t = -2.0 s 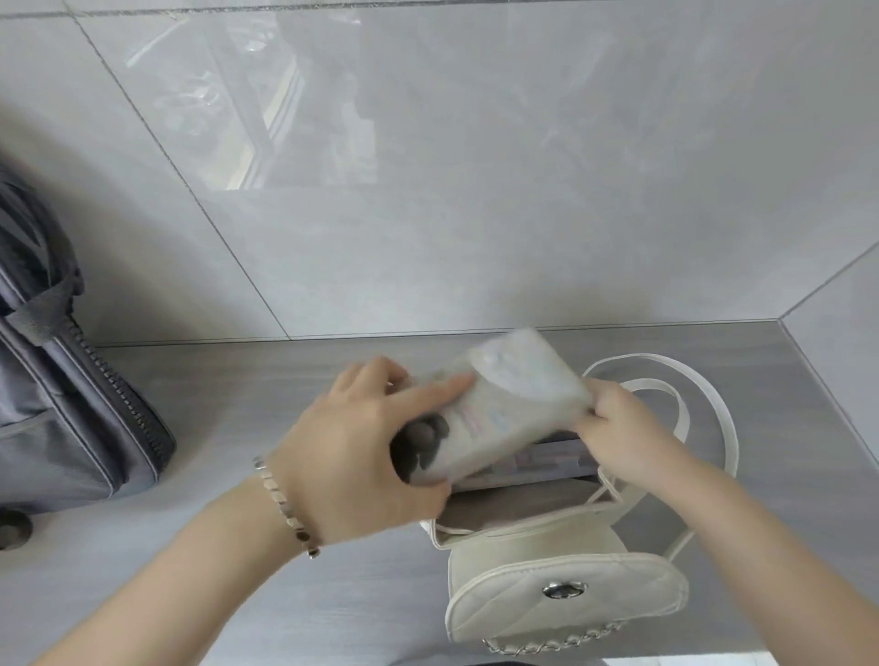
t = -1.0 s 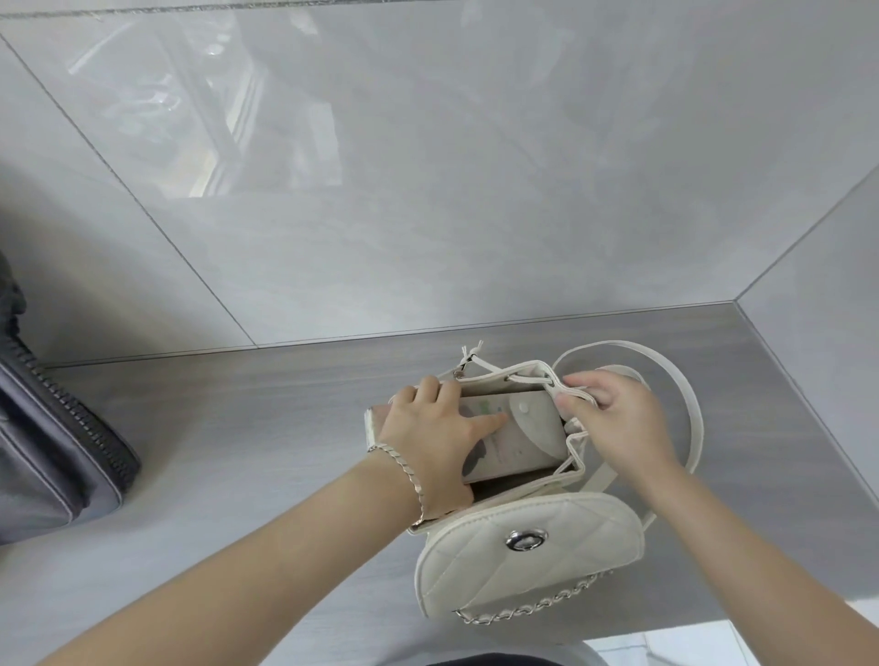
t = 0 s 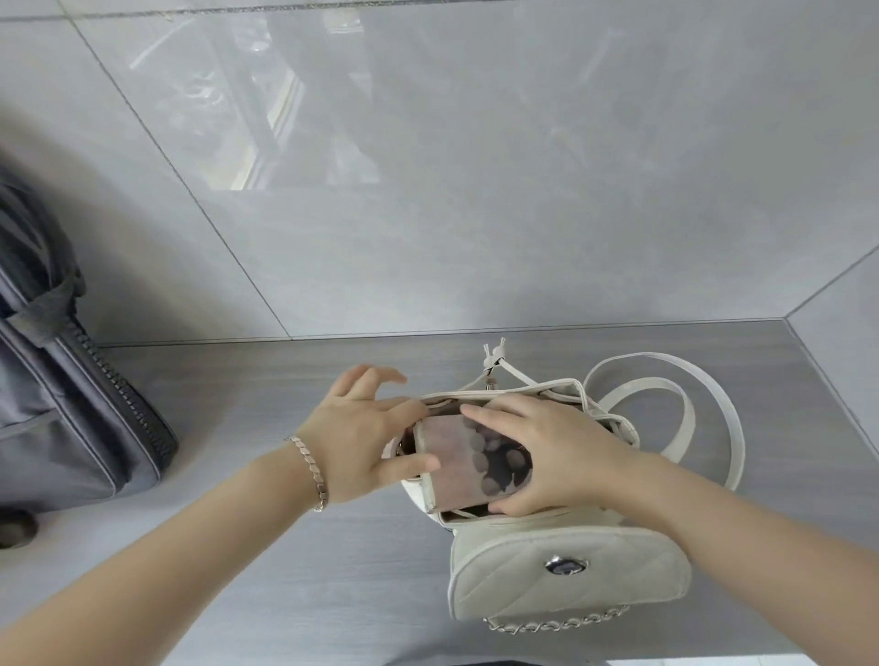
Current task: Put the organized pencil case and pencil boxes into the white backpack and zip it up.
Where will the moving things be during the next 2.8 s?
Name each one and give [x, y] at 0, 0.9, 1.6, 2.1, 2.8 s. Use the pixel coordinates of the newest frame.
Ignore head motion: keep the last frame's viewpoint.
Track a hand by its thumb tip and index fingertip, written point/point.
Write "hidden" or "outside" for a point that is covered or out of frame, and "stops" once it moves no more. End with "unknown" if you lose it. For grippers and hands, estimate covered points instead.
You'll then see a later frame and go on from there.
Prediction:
translucent printed pencil case: [505, 457] [504, 447] [485, 466] [518, 456] [507, 464]
left hand: [443, 435]/[420, 417] [450, 510]/[423, 498] [438, 479]/[403, 487] [413, 447]/[400, 484] [415, 438]/[409, 433]
right hand: [482, 504]/[450, 399] [486, 499]/[453, 398] [461, 515]/[472, 445] [456, 510]/[452, 463] [512, 475]/[532, 475]

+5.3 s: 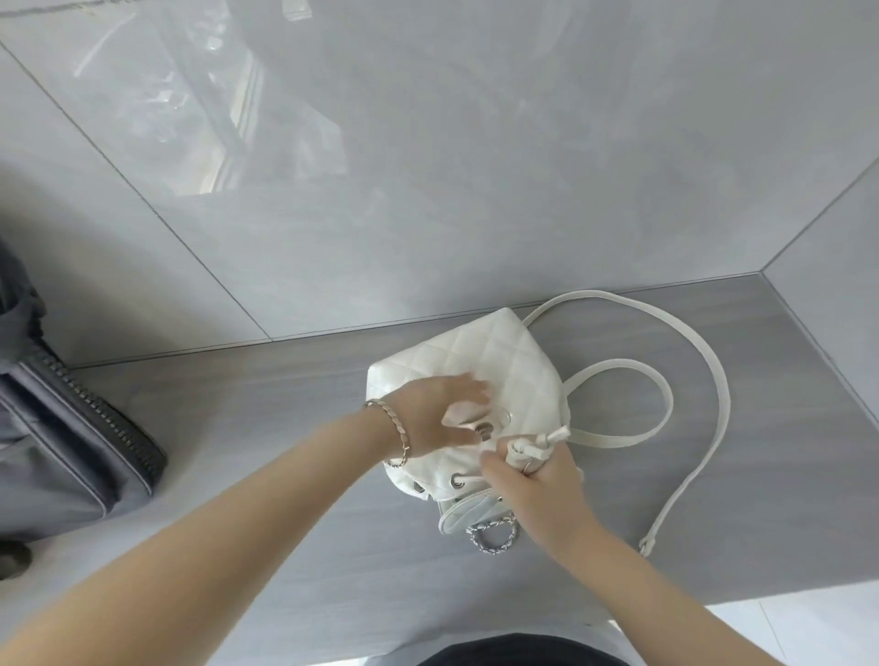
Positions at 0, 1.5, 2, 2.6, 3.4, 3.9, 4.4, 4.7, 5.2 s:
left hand: [493, 422]/[494, 377] [497, 399]/[487, 400] [528, 431]/[516, 438] [442, 410]/[452, 381] [483, 406]/[481, 424] [482, 449]/[488, 428] [470, 411]/[452, 387] [467, 410]/[450, 390] [468, 418]/[449, 402]
right hand: [484, 452]/[538, 488] [477, 448]/[489, 444] [486, 452]/[497, 459] [478, 460]/[512, 430] [468, 442]/[471, 433] [485, 436]/[469, 430] [473, 399]/[473, 396] [478, 424]/[479, 422] [474, 430]/[500, 456]

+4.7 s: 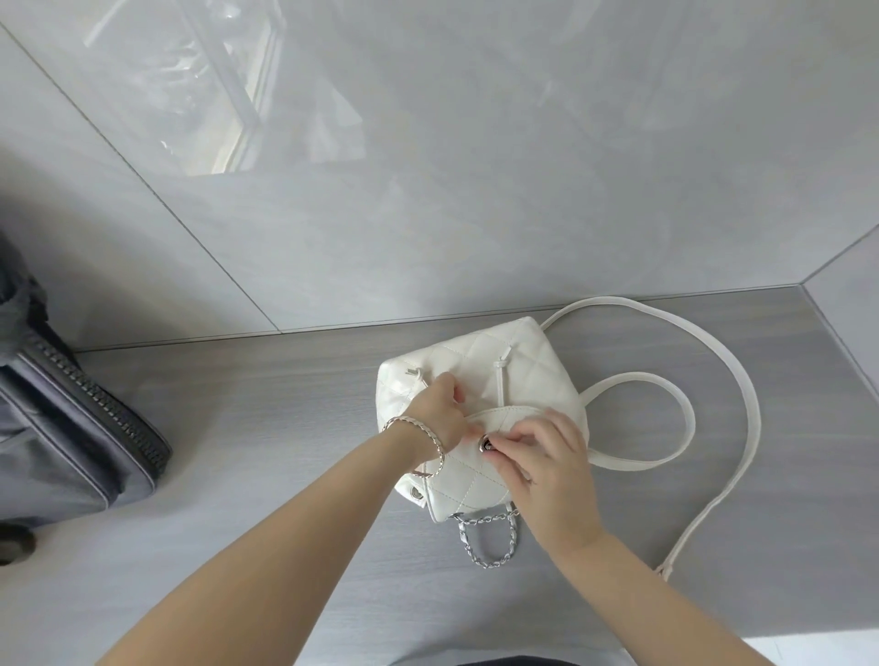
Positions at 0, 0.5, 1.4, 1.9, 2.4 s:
white quilted backpack: [481, 412] [479, 416] [481, 417] [487, 397] [568, 398]
left hand: [480, 422]/[463, 400] [481, 431]/[462, 414] [461, 465]/[384, 426] [449, 408]/[437, 450] [529, 403]/[517, 446]
right hand: [492, 440]/[493, 437] [487, 445]/[515, 479] [556, 451]/[571, 447] [473, 490]/[495, 483] [622, 541]/[635, 580]

